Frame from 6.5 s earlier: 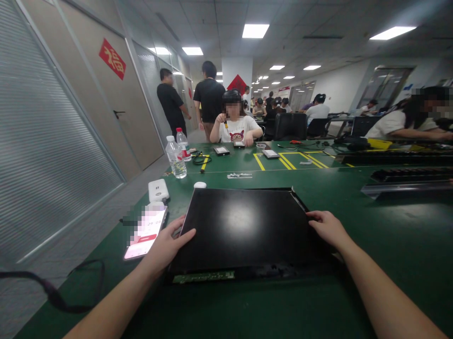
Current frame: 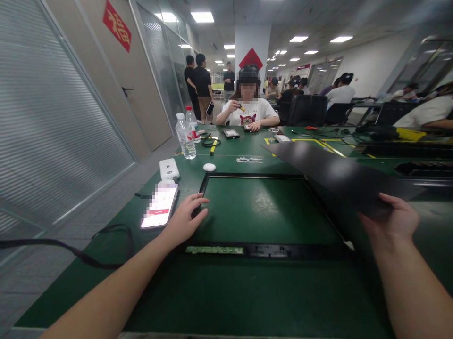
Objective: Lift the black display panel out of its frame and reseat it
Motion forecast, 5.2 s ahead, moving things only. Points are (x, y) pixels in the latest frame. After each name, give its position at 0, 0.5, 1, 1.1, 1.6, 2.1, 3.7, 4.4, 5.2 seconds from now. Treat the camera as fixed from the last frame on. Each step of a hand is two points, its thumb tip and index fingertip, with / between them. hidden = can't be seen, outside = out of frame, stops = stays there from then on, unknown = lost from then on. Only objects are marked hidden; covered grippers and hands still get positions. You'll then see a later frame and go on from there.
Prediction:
black display panel: (343, 176) (299, 187) (273, 198) (267, 197) (248, 193) (250, 195) (258, 199) stops
left hand: (208, 210)/(210, 203) (189, 190)/(198, 191) (190, 196)/(193, 197) (185, 195)/(189, 192) (183, 194)/(188, 186) (193, 196)/(195, 186) (205, 201)/(206, 190) (204, 203)/(204, 193) (204, 204)/(204, 193)
right hand: (374, 195)/(382, 189) (371, 200)/(378, 195) (344, 201)/(345, 195) (334, 204)/(328, 197) (327, 199)/(320, 189) (332, 195)/(327, 185) (326, 197)/(322, 197) unknown

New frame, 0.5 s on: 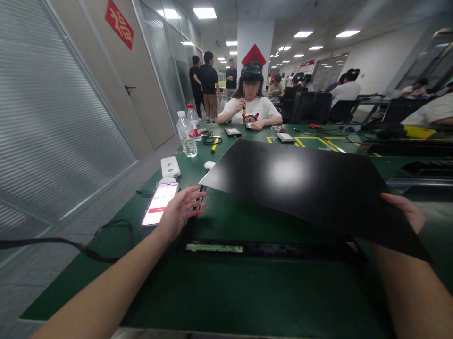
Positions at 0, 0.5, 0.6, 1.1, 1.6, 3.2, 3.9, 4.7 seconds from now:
black display panel: (301, 186) (274, 197) (268, 195) (249, 192) (250, 194) (259, 198) stops
left hand: (189, 188)/(198, 189) (190, 194)/(193, 195) (185, 193)/(189, 190) (183, 192)/(188, 185) (193, 195)/(196, 184) (205, 199)/(206, 188) (205, 201)/(205, 191) (204, 202)/(205, 191)
right hand: (376, 199)/(383, 194) (347, 200)/(348, 194) (337, 203)/(331, 196) (330, 198)/(323, 189) (335, 194)/(329, 184) (329, 197)/(324, 197) unknown

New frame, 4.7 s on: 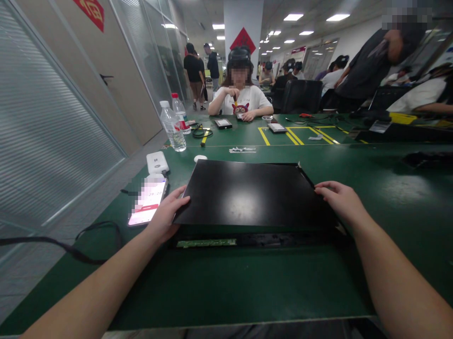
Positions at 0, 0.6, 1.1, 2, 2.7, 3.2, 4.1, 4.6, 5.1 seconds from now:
left hand: (194, 198)/(194, 186) (194, 200)/(195, 186) (195, 200)/(195, 186) (197, 201)/(195, 186) (197, 197)/(195, 183) (197, 199)/(194, 187) (199, 207)/(196, 197) stops

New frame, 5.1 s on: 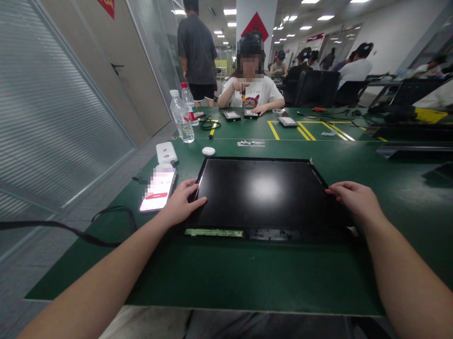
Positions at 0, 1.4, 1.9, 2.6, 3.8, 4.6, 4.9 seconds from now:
left hand: (206, 198)/(203, 188) (206, 214)/(205, 188) (198, 225)/(208, 196) (197, 224)/(209, 201) (194, 196)/(200, 189) (194, 197)/(201, 187) (204, 207)/(203, 187)

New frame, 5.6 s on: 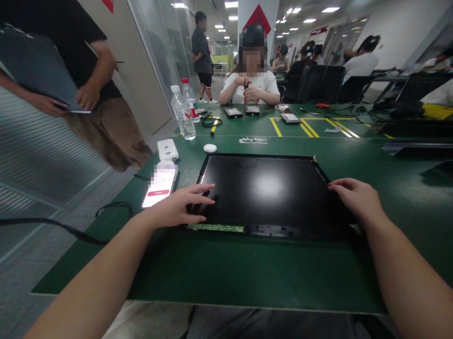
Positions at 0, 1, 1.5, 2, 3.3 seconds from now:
left hand: (203, 218)/(215, 205) (198, 193)/(203, 187) (197, 193)/(201, 187) (196, 190)/(194, 181) (198, 184)/(197, 174)

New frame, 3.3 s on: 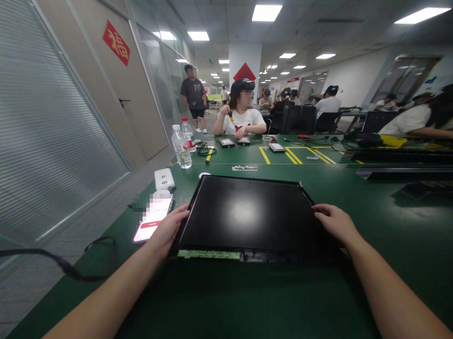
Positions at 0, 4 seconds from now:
black display panel: (253, 213) (351, 195)
left hand: (194, 213)/(192, 203) (207, 232)/(209, 219)
right hand: (316, 212)/(311, 209) (359, 211)/(372, 208)

